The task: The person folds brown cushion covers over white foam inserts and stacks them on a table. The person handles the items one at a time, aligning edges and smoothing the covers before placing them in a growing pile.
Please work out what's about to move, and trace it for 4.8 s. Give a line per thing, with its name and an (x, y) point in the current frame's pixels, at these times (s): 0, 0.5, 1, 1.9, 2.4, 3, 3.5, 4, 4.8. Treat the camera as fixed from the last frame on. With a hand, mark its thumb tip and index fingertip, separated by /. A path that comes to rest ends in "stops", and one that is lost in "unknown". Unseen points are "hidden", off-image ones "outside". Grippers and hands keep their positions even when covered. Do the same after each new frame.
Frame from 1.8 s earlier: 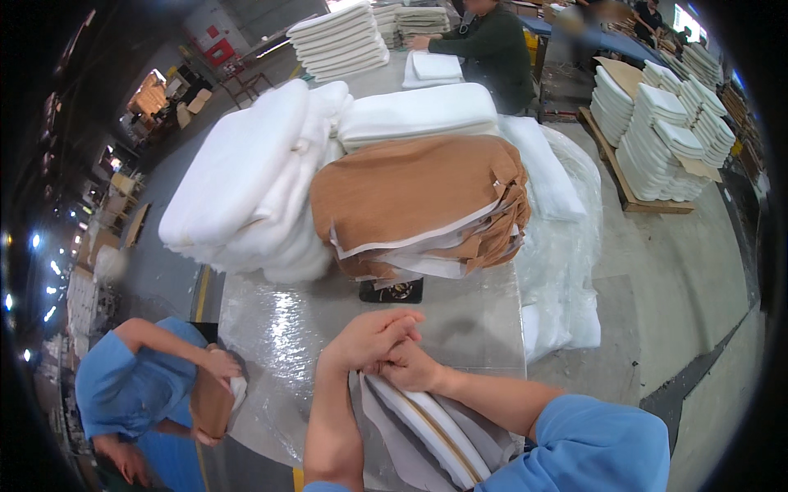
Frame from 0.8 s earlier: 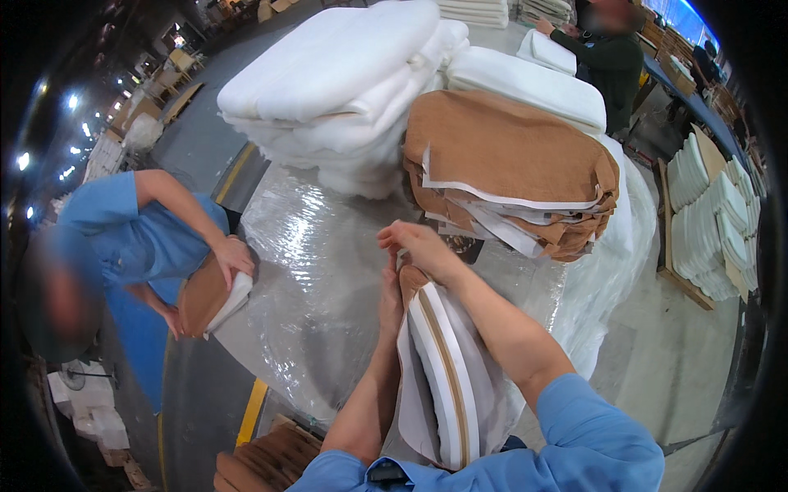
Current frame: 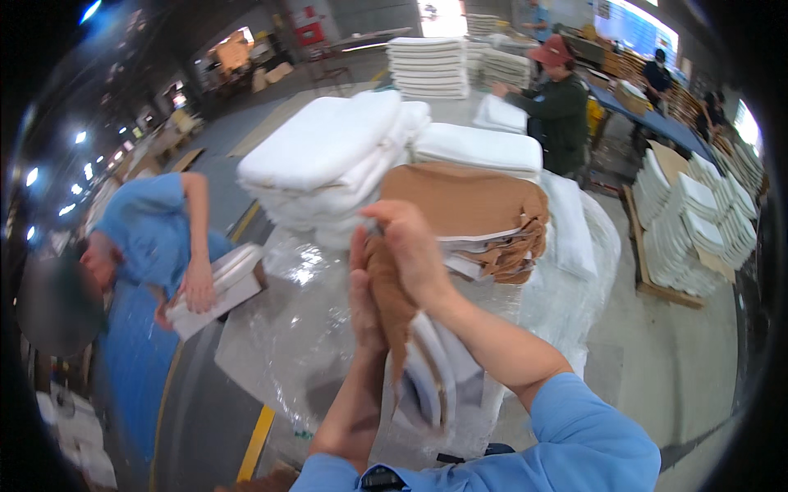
brown-covered cushion with white foam insert: (415, 338) (409, 346) (402, 344) (415, 429) (453, 451) (457, 412) (446, 401) (468, 422) (425, 374)
left hand: (357, 270)/(362, 231) (354, 309)/(353, 263) (429, 366)/(364, 312) (339, 408)/(353, 354) (422, 466)/(396, 421) (436, 429)/(420, 413) (417, 426)/(401, 410) (423, 454)/(404, 403) (351, 290)/(377, 293)
right hand: (396, 225)/(373, 221) (408, 243)/(377, 254) (420, 267)/(400, 251) (433, 450)/(426, 424) (461, 457)/(434, 424) (438, 431)/(427, 395) (423, 434)/(410, 401) (471, 387)/(447, 368) (418, 317)/(411, 322)

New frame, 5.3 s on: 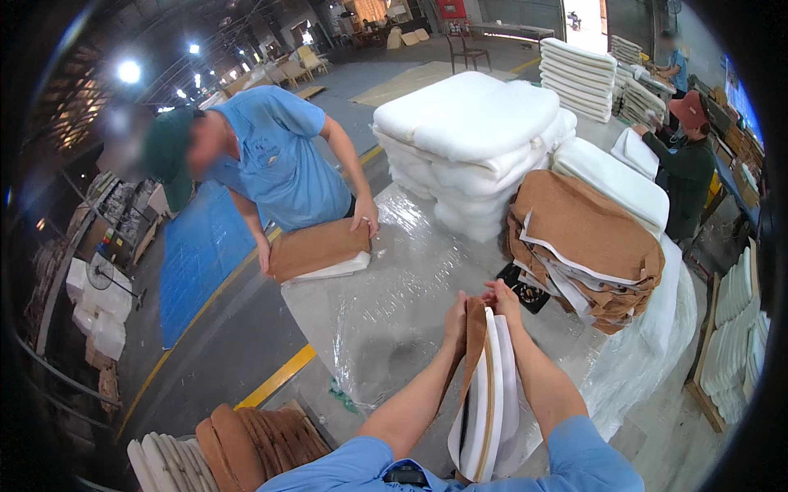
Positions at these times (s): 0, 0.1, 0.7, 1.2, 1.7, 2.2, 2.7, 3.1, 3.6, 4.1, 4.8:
left hand: (459, 290)/(480, 300) (454, 290)/(475, 298) (459, 273)/(474, 281) (459, 267)/(472, 275) (447, 273)/(460, 276) (453, 269)/(457, 268) (473, 333)/(452, 303) (455, 328)/(452, 307) (453, 315)/(452, 298) (447, 264)/(463, 263) (472, 317)/(460, 292)
right hand: (497, 278)/(482, 283) (479, 274)/(467, 280) (484, 252)/(456, 265) (475, 267)/(462, 259) (481, 242)/(467, 239) (470, 267)/(463, 256) (459, 279)/(457, 263) (472, 271)/(462, 270) (481, 268)/(469, 271) (462, 261)/(454, 256) (486, 301)/(481, 286)

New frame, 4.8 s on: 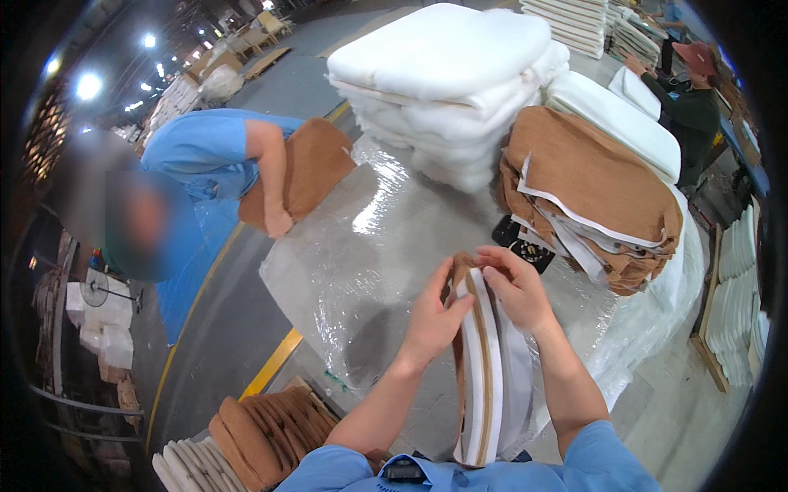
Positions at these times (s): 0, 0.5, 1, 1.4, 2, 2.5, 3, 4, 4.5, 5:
brown-covered cushion with white foam insert: (483, 359) (484, 362) (481, 364) (480, 371) (494, 362) (477, 363) (481, 357) (498, 359) (502, 374) (488, 383)
left hand: (470, 293)/(454, 260) (460, 277)/(459, 262) (461, 272)/(459, 267) (472, 276)/(464, 275) (542, 255)/(538, 250) (538, 296)/(531, 279) (439, 213)/(462, 209) (474, 268)/(472, 250) (398, 346)/(374, 286) unknown
right hand: (486, 271)/(479, 252) (478, 272)/(467, 257) (474, 269)/(469, 262) (465, 275)/(459, 268) (485, 284)/(484, 275) (480, 313)/(484, 290) (511, 205)/(487, 199) (492, 260)/(487, 239) (488, 358)/(525, 294) (475, 365)/(509, 302)

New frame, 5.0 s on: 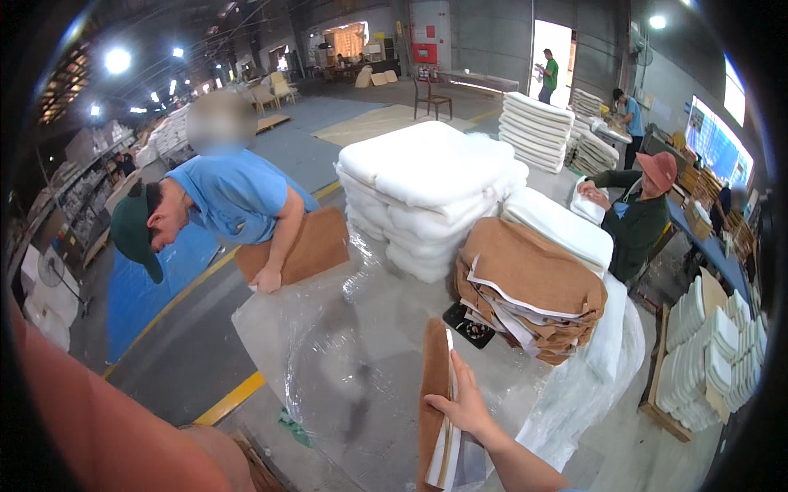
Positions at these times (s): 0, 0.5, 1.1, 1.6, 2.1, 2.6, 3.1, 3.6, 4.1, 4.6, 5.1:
brown-covered cushion with white foam insert: (440, 406) (439, 402) (415, 400) (449, 398) (450, 397) (446, 394) (449, 388) (443, 391) (398, 411) (426, 409) (420, 401)
right hand: (428, 391)/(455, 342) (426, 382)/(452, 336) (429, 317)/(425, 311) (449, 313)/(443, 304) (443, 316)/(438, 311) (439, 327)/(436, 328) (465, 311)/(458, 312) (450, 277)/(446, 276) (508, 442)/(496, 438) (512, 356)/(488, 362) (470, 286)/(450, 301)

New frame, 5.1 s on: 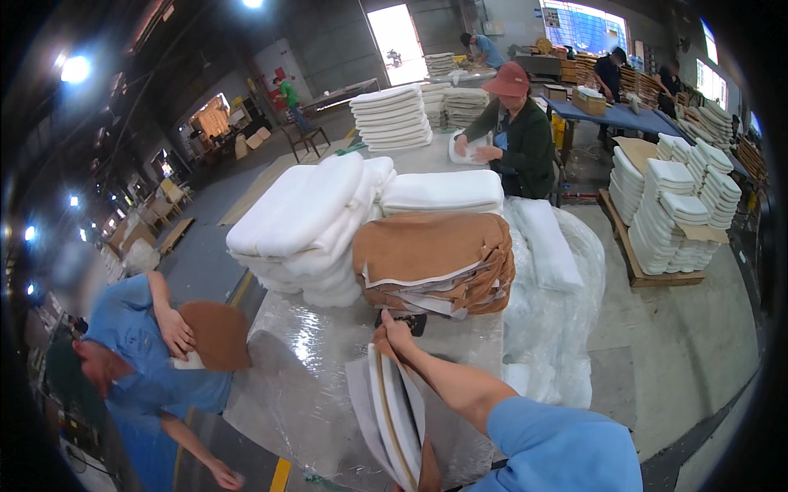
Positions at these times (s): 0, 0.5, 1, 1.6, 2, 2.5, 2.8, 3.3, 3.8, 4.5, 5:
brown-covered cushion with white foam insert: (394, 418) (412, 419) (417, 408) (417, 406) (417, 404) (413, 405) (419, 405) (413, 413) (427, 415) (425, 426) (415, 423)
left hand: (396, 454)/(390, 443) (388, 379)/(369, 359) (381, 348)/(379, 330) (393, 346)/(390, 334) (394, 339)/(393, 334) (394, 338)/(394, 331) (395, 338)/(394, 335) (374, 346)/(372, 343) (378, 461)/(368, 453) (385, 490)/(369, 470) (388, 489)/(366, 466)
right hand: (384, 303)/(377, 324) (394, 342)/(393, 336) (409, 340)/(404, 333) (411, 339)/(413, 335) (407, 338)/(415, 340) (408, 332)/(411, 343) (399, 339)/(403, 348) (389, 320)/(385, 331) (429, 323)/(422, 329) (478, 333)/(457, 346) (459, 338)/(447, 351)

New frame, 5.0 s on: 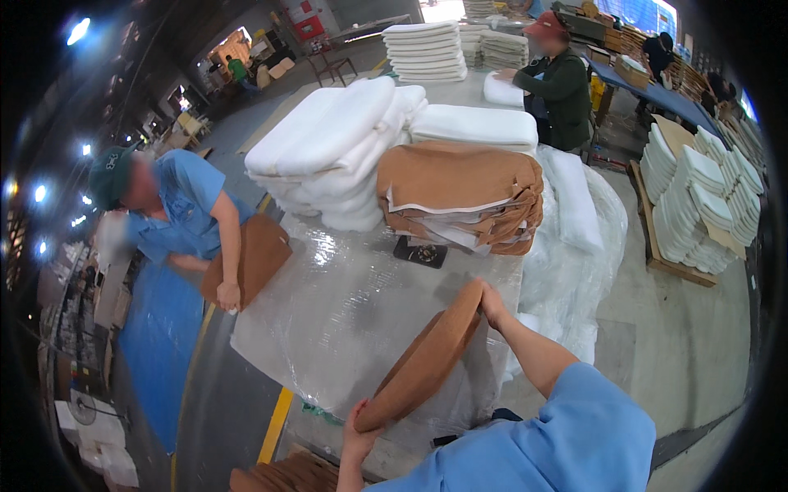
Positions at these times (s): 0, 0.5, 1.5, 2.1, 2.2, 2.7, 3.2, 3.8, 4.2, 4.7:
brown-covered cushion with white foam insert: (424, 359) (454, 397) (464, 401) (460, 395) (460, 396) (453, 390) (458, 386) (462, 404) (464, 402) (471, 401)
left hand: (388, 427)/(369, 400) (398, 471)/(382, 448) (392, 431)/(397, 441) (389, 423)/(397, 431) (389, 424)/(399, 430) (393, 427)/(407, 432) (394, 428)/(410, 430) (400, 454)/(396, 451) (398, 446)/(401, 449) (398, 445)/(403, 456)
right hand: (478, 276)/(465, 288) (493, 304)/(482, 318) (486, 335)/(496, 336) (482, 314)/(485, 327) (491, 309)/(487, 323) (575, 401)/(573, 403) (579, 381)/(579, 383) (507, 330)/(512, 342) (488, 338)/(505, 344) (493, 338)/(516, 341)

